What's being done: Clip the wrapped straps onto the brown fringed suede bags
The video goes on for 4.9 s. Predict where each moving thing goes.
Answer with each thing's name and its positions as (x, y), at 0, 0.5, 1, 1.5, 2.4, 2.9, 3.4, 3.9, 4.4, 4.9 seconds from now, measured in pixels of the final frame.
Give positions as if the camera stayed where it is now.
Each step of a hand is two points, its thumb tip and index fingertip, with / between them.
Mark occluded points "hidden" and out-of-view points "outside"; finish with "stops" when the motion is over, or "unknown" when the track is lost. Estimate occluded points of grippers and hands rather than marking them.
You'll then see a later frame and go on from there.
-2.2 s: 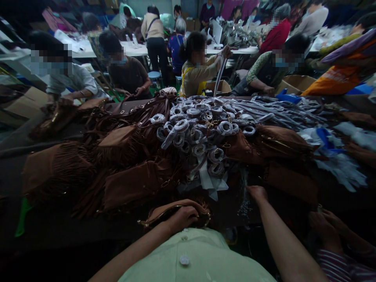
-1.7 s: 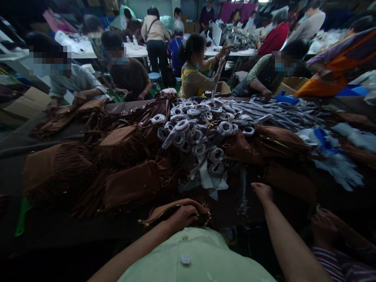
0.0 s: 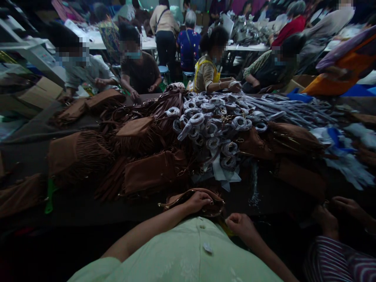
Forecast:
coiled strap in white wrapping: (196, 119) (196, 119) (196, 119) (196, 119) (197, 119) (189, 145) (177, 173) (175, 174) (171, 178) (170, 181)
left hand: (213, 201)/(213, 204) (213, 203)/(217, 203) (211, 195)/(212, 197) (210, 190)/(209, 192) (192, 120)/(198, 119) (192, 152)/(194, 144) (198, 177)/(198, 172) (212, 185)/(215, 184) (208, 188)/(212, 186) (211, 192)/(210, 193)
right hand: (227, 220)/(227, 226) (227, 216)/(222, 210) (211, 197)/(210, 197) (209, 192)/(206, 194) (210, 193)/(208, 198) (209, 192)/(207, 196) (209, 192)/(207, 196) (212, 190)/(210, 194) (213, 190)/(210, 191) (211, 194)/(209, 197)

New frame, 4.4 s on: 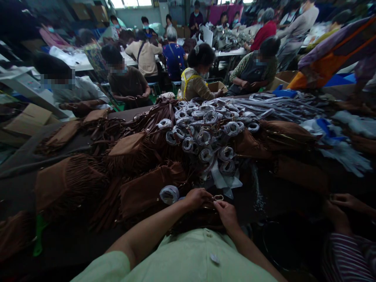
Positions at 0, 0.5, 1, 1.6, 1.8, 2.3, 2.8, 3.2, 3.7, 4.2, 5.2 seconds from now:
brown fringed suede bag: (196, 219) (199, 220) (203, 219) (206, 217) (206, 218) (206, 219) (206, 221) (204, 220) (191, 221) (185, 225) hidden
coiled strap in white wrapping: (170, 194) (169, 198) (170, 209) (169, 209) (169, 209) (169, 209) (168, 210) (169, 209) (171, 210) (185, 203) (202, 196)
left hand: (209, 200)/(213, 198) (213, 205)/(213, 205) (209, 193)/(209, 194) (212, 197)/(212, 196) (214, 199)/(214, 199) (215, 202)/(212, 198) (216, 207)/(210, 203) (216, 202)/(209, 200) (167, 213)/(173, 205) (192, 199)/(193, 197) unknown
right hand: (214, 202)/(212, 203) (213, 207)/(212, 210) (215, 203)/(218, 197) (225, 187)/(226, 186) (217, 196)/(218, 196) (214, 201)/(214, 202) (215, 208)/(215, 210) (214, 205)/(212, 207) (212, 200)/(211, 200) (203, 207)/(190, 201) (203, 198)/(203, 199)

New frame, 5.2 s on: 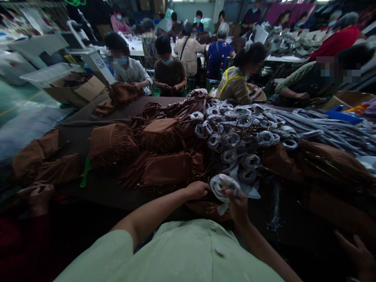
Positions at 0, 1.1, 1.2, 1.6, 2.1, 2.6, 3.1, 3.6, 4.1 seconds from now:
brown fringed suede bag: hidden (209, 212) (211, 212) (205, 203) (209, 202) (205, 203) (206, 205) (202, 210) (210, 212)
coiled strap in white wrapping: (224, 188) (222, 183) (224, 182) (224, 189) (213, 197) (204, 204) hidden hidden hidden
right hand: (224, 190)/(222, 191) (219, 187)/(222, 188) (221, 186)/(224, 187) (223, 187)/(222, 188) (207, 206)/(205, 206) (202, 208)/(198, 200) (190, 201)/(189, 201) (226, 202)/(224, 204) (223, 224)/(212, 199)

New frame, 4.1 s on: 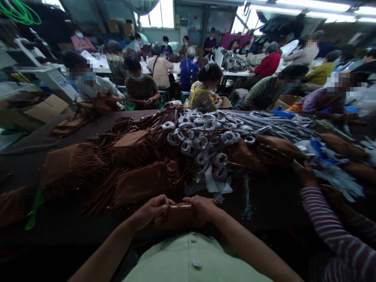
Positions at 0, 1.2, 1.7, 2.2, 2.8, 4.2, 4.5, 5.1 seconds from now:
brown fringed suede bag: (143, 184) (143, 184) (149, 182) (161, 186) (179, 200) (182, 220) (182, 218) (185, 210)
left hand: (168, 206)/(167, 207) (166, 204)/(166, 209) (137, 194)/(136, 199) unknown

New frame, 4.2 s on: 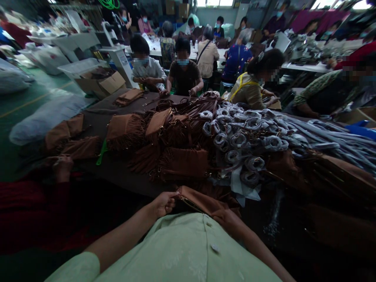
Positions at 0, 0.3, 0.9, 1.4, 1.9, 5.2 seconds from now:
brown fringed suede bag: (203, 204) (203, 202) (208, 196) (208, 200) (207, 196) (202, 194)
left hand: (178, 193)/(179, 197) (178, 192)/(179, 197) (206, 195)/(209, 192) (207, 205)/(206, 206) (205, 211)/(205, 212) (222, 213)/(225, 210)

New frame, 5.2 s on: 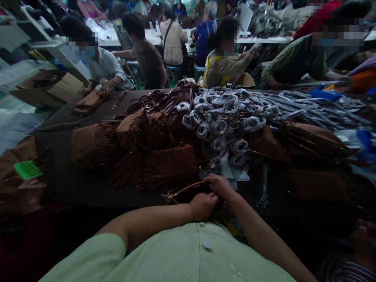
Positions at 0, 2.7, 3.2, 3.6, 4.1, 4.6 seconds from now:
left hand: (216, 207)/(219, 203) (214, 202)/(217, 203) (215, 200)/(217, 199) stops
right hand: (210, 185)/(204, 183) (252, 194)/(253, 196) (253, 180)/(252, 182) (222, 196)/(220, 199) (224, 202)/(223, 204) (220, 201)/(216, 201)

